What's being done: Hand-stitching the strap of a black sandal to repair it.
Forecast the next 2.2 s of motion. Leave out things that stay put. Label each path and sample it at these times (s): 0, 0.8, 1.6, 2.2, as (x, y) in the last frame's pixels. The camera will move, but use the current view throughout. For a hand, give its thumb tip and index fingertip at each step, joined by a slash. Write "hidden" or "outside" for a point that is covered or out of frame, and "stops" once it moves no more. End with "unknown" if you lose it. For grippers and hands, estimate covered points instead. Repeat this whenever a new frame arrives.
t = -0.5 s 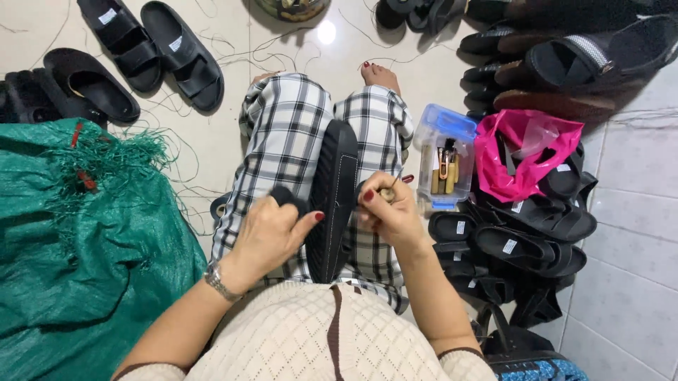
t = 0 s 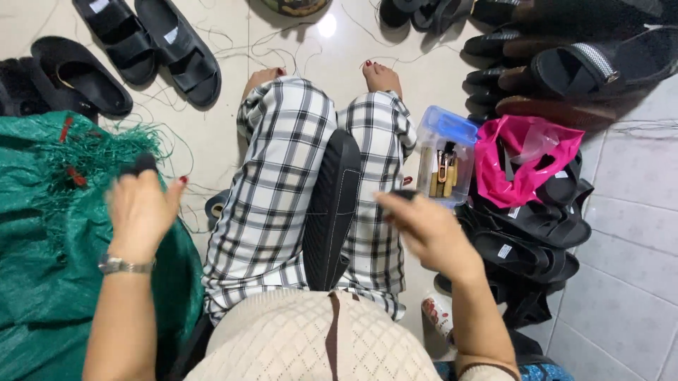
stitching awl with wooden handle: (400, 197) (378, 204) (355, 201) (394, 225)
left hand: (190, 179)/(170, 187) (321, 227)/(330, 150) (309, 229)/(316, 214) (330, 229)/(304, 192)
right hand: (401, 216)/(382, 191) (379, 219)/(350, 192) (363, 212)/(355, 202) (400, 244)/(384, 215)

